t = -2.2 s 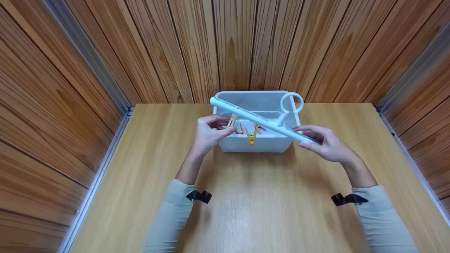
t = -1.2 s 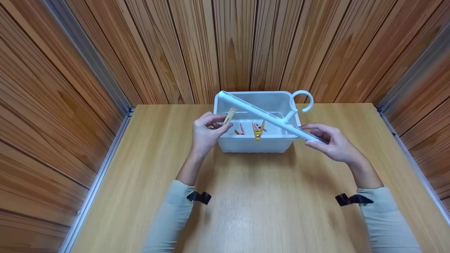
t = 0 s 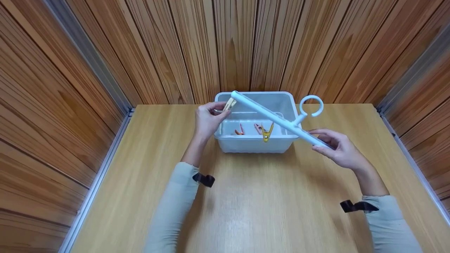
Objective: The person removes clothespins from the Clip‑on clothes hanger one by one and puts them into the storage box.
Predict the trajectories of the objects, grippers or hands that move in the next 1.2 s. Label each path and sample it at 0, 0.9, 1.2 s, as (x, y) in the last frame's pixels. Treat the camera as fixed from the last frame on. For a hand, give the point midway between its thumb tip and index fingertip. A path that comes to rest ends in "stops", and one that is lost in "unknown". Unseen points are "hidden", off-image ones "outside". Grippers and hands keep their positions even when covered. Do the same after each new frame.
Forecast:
beige clothespin: (229, 105) (236, 132) (236, 132)

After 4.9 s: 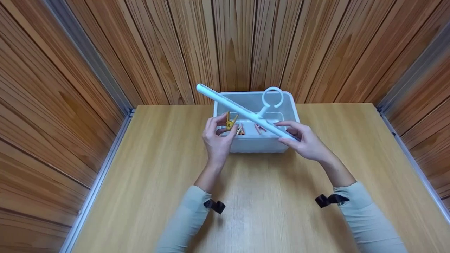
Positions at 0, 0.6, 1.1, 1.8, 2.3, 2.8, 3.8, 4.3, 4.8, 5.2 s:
light blue clip-on hanger: (257, 119) (258, 122) (258, 123) (259, 125) (259, 124) (258, 126) stops
yellow clothespin: (230, 123) (230, 122) (232, 123) (233, 125) (230, 124) (231, 126) (235, 130) (235, 128) (237, 129) (238, 129)
left hand: (236, 120) (235, 120) (236, 122) (238, 125) (237, 122) (235, 125) (240, 132) stops
right hand: (280, 133) (281, 134) (281, 137) (282, 139) (281, 139) (280, 140) stops

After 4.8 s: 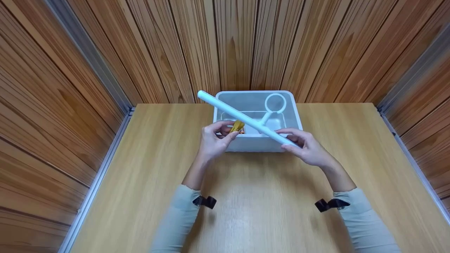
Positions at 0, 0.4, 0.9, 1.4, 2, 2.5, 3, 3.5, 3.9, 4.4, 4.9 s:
light blue clip-on hanger: (259, 126) (259, 126) (259, 126) (264, 122) (275, 118) (280, 123) (283, 126) (286, 121) (287, 125) (283, 136) (275, 149)
yellow clothespin: (237, 126) (239, 127) (238, 127) (235, 126) (234, 119) (234, 109) (234, 105) (258, 131) stops
left hand: (241, 129) (241, 129) (241, 129) (237, 128) (237, 122) (237, 113) (237, 107) (233, 103) (228, 104) (207, 109) (191, 117)
right hand: (283, 141) (283, 141) (283, 141) (287, 136) (297, 135) (302, 140) (303, 143) (306, 141) (309, 143) (306, 151) (301, 159)

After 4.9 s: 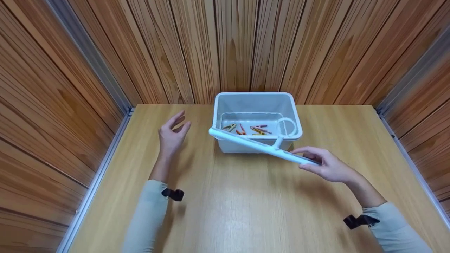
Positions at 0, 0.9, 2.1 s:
light blue clip-on hanger: (274, 150) (261, 178) (258, 187)
left hand: (191, 117) (188, 130) (193, 146)
right hand: (300, 161) (287, 182) (287, 185)

